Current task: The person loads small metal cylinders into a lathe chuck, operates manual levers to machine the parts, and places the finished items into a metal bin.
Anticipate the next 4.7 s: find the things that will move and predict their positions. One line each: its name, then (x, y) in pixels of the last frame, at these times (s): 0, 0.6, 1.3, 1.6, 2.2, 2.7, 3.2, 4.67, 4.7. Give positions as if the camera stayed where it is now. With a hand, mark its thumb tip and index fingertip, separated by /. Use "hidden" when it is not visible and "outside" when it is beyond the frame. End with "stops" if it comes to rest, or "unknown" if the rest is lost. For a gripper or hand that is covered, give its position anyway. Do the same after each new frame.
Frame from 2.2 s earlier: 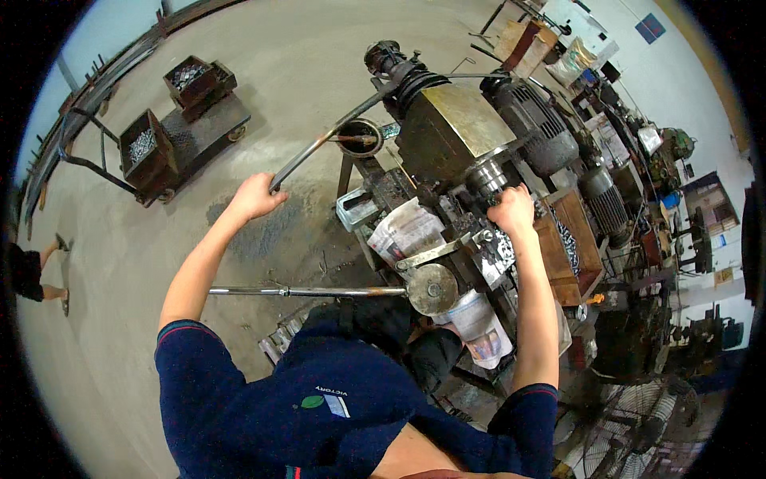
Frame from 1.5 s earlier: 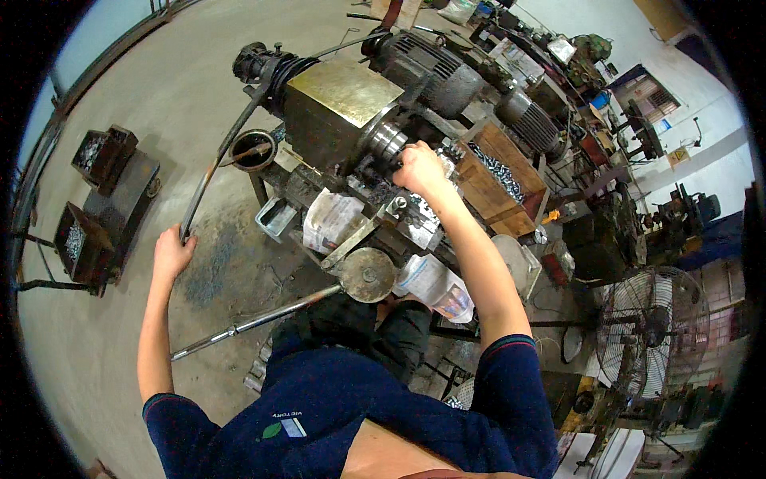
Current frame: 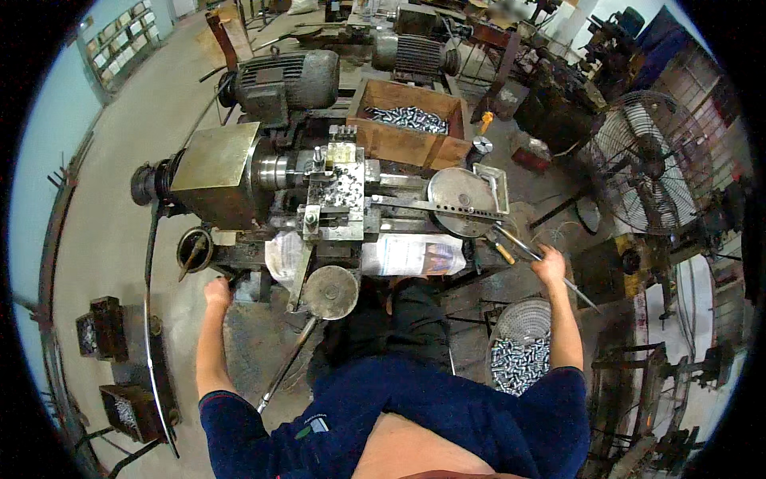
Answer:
long curved chuck clamping lever: (147, 305) (147, 305) (147, 305) (147, 305) (147, 305) (147, 305) (168, 295) (168, 262) (169, 266)
long steel carriage feed lever with large disc: (548, 266) (500, 314) (528, 286) (549, 264) stops
short black switch handle: (230, 283) (241, 281) stops
left hand: (230, 289)/(225, 284) (305, 358)/(296, 349) (299, 357)/(297, 349) (281, 330)/(287, 329) (251, 285)/(245, 294) (226, 285)/(220, 281) (185, 323)/(168, 328) (184, 304)/(184, 311) (185, 303)/(185, 310)
right hand: (537, 261)/(541, 244) (499, 345)/(507, 342) (540, 306)/(547, 303) (536, 266)/(554, 248) (480, 313)/(482, 301) (364, 200)/(359, 178) (298, 193)/(295, 185) (522, 334)/(526, 335) (520, 333)/(524, 333)

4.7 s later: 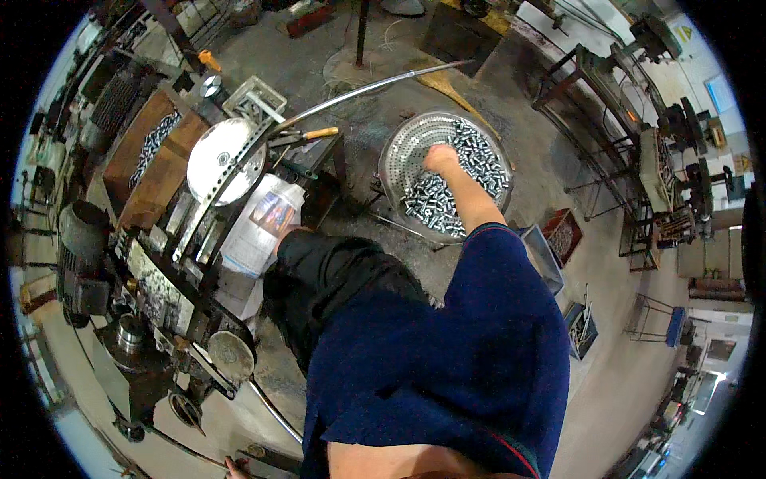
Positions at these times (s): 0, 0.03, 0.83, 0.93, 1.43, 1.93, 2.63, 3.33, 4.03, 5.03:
long curved chuck clamping lever: (186, 449) (188, 451) (195, 469) (197, 471) outside outside (220, 476) (204, 462) (214, 478) outside
small metal cylinder: hidden hidden (236, 201) (185, 288) (232, 341) (194, 336) (145, 271) (148, 283) (140, 295) (141, 310)
left hand: (224, 448)/(230, 449) (223, 447)/(230, 448) (161, 368)/(160, 367) (184, 369)/(174, 360) (216, 370)/(223, 367) (211, 404)/(193, 388) (263, 459)/(264, 465) (262, 462)/(265, 469) outside (254, 416)/(247, 415)
right hand: (428, 162)/(433, 157) (425, 163)/(430, 157) (266, 251)/(254, 229) (234, 334)/(218, 317) (252, 376)/(230, 372) (202, 365)/(186, 372) (150, 306)/(142, 306) (155, 315)/(145, 307) (143, 335)/(129, 336) (221, 296)/(170, 308)

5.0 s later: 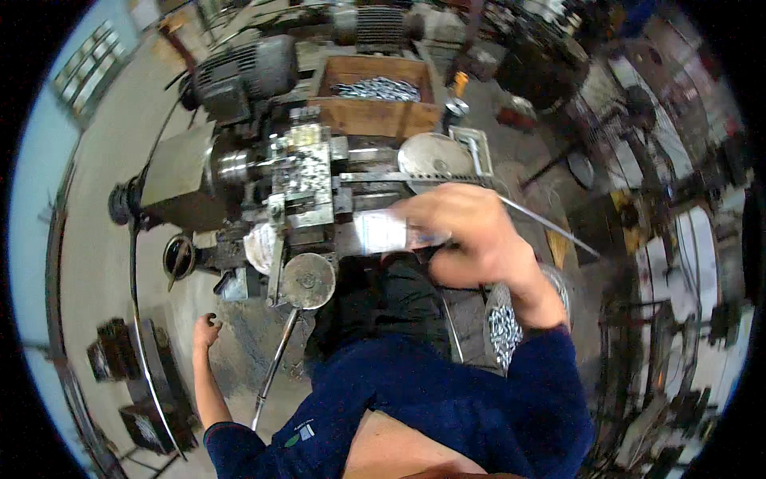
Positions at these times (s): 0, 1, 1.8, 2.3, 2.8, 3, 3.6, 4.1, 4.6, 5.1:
long curved chuck clamping lever: (134, 317) (134, 317) (134, 317) (134, 317) (134, 317) (134, 317) (148, 307) (155, 308) (162, 342) (162, 342)
long steel carriage feed lever with large disc: (551, 225) (488, 294) (546, 232) (540, 228) stops
small metal cylinder: (259, 165) (259, 165) (259, 165) (259, 165) (259, 165) (259, 165) (262, 160) (274, 205) (298, 246) (306, 245)
left hand: (219, 322)/(213, 315) (288, 356)/(288, 347) (289, 351)/(293, 341) (228, 285)/(218, 288) (235, 289)/(226, 290) (241, 291)/(234, 291) (167, 346)/(162, 356) (189, 337)/(175, 339) (289, 244)/(303, 253) (292, 242)/(311, 256)
right hand: (443, 253)/(405, 214) (483, 323)/(491, 320) (544, 240)/(558, 227) (476, 296)/(481, 280) (475, 276)/(475, 261) (446, 234)/(442, 215) (276, 184)/(273, 172) (282, 218)/(269, 203) (328, 283)/(299, 261) (333, 283)/(310, 262)

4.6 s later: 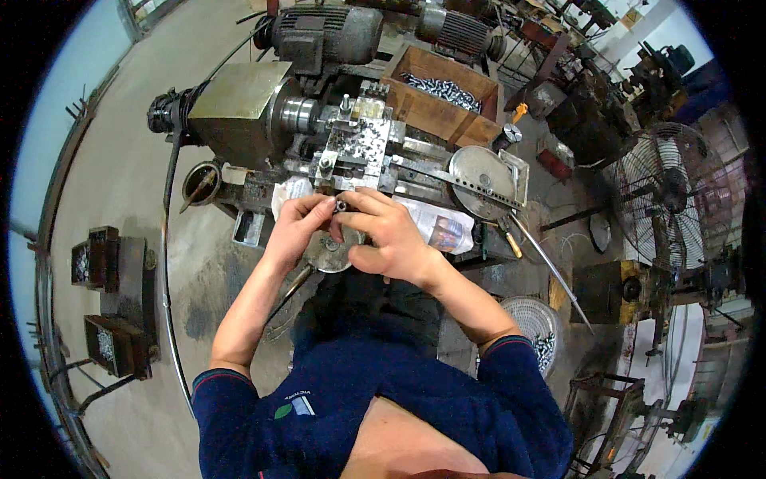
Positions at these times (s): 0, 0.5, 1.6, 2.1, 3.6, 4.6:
long curved chuck clamping lever: (164, 257) (164, 257) (157, 210) (160, 210) (158, 260) (169, 221)
small metal cylinder: hidden hidden hidden hidden (344, 223) (326, 117)
left hand: (333, 200)/(342, 215) (334, 200)/(348, 220) (147, 245)/(144, 242) (181, 247)/(182, 249) (345, 221)/(337, 227) (179, 279)/(171, 283)
right hand: (360, 250)/(340, 219) (363, 251)/(348, 224) (395, 242)/(399, 212) (511, 342)/(517, 345) (363, 250)/(349, 233) (336, 136)/(334, 128)

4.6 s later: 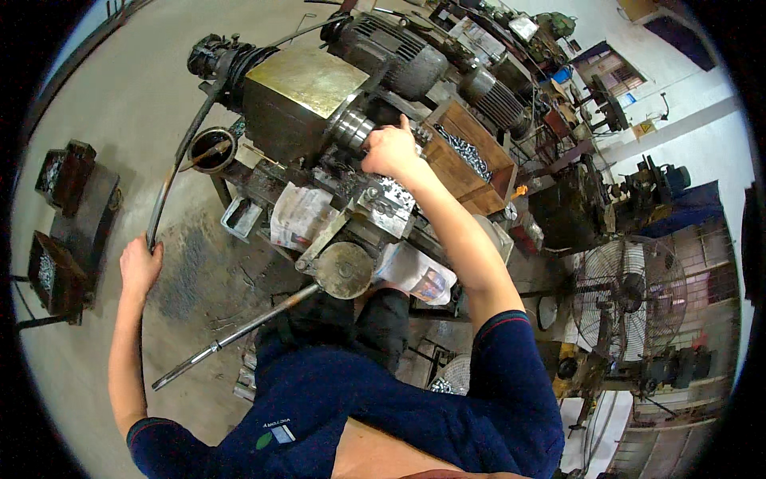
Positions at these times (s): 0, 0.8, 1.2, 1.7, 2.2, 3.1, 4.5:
long curved chuck clamping lever: (171, 177) (137, 181) (137, 181) (137, 181) (137, 181) (137, 181) (166, 170)
steel cross-slide lever with small disc: (237, 334) (237, 334) (237, 334) (258, 319) (259, 315) (273, 326) (273, 326)
long steel carriage feed lever with large disc: (513, 337) (513, 337) (515, 336) (466, 369) (446, 361) (514, 338) (514, 338)
lathe carriage with tool block: (389, 198) (389, 198) (389, 198) (411, 185) (412, 186) (394, 186) (394, 186)
short black switch handle: (236, 216) (236, 216) (229, 198) (249, 211) (249, 211) (226, 207) (237, 214)
small metal cylinder: (371, 140) (378, 145) (378, 145) (378, 145) (378, 145) (378, 145) (355, 134)
left hand: (155, 244)/(145, 245) (228, 213)/(219, 208) (218, 205)/(217, 196) (261, 331)/(260, 313) (257, 317)/(259, 306) (220, 219)/(213, 205) (156, 229)/(137, 230)
right hand: (373, 163)/(371, 154) (459, 261)/(463, 238) (500, 331)/(514, 316) (455, 385)/(462, 382) (429, 385)/(430, 387) (445, 352)/(467, 335) (355, 156)/(357, 149)

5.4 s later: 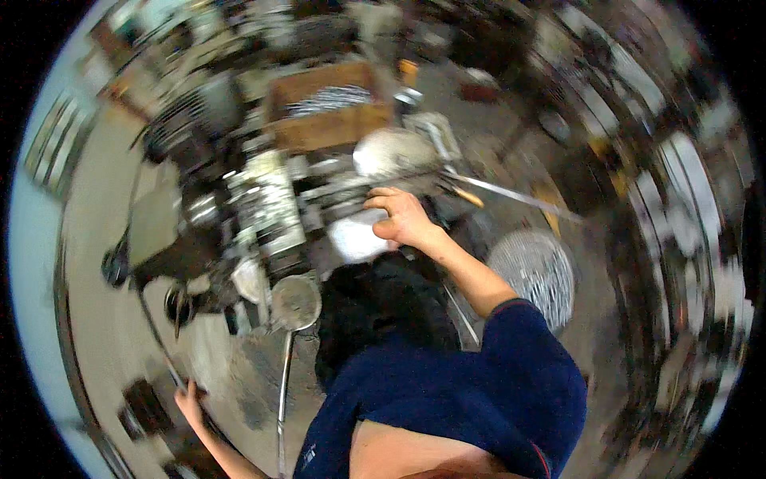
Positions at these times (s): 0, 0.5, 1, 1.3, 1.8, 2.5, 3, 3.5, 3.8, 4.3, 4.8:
long curved chuck clamping lever: (164, 353) (151, 343) (166, 366) (177, 392) (177, 392) (177, 392) (167, 367) (152, 387) (160, 388) stops
long steel carriage feed lever with large disc: (521, 196) (521, 196) (521, 196) (521, 196) (521, 196) (521, 196) (521, 196) (521, 196) (521, 196) (524, 195) (486, 272)
small metal cylinder: hidden hidden (521, 251) (366, 253) (300, 282) (225, 201) stops
left hand: (189, 380)/(192, 386) (187, 376)/(183, 376) (199, 397)/(185, 396) (244, 305)/(237, 292) (288, 289)/(296, 299) (188, 403)/(177, 401) (213, 402)/(209, 409) (167, 409)/(162, 410) (236, 337)/(232, 337) (229, 337)/(219, 329) (297, 374)/(294, 365)
right hand: (380, 223)/(369, 203) (515, 280)/(523, 278) (513, 259)/(518, 254) (381, 288)/(363, 265) (318, 310)/(300, 300) (236, 221)/(234, 210) (234, 222)/(234, 210) (233, 220)/(226, 211) (359, 189)/(348, 174) (526, 206)/(531, 195) (487, 293)/(495, 286)

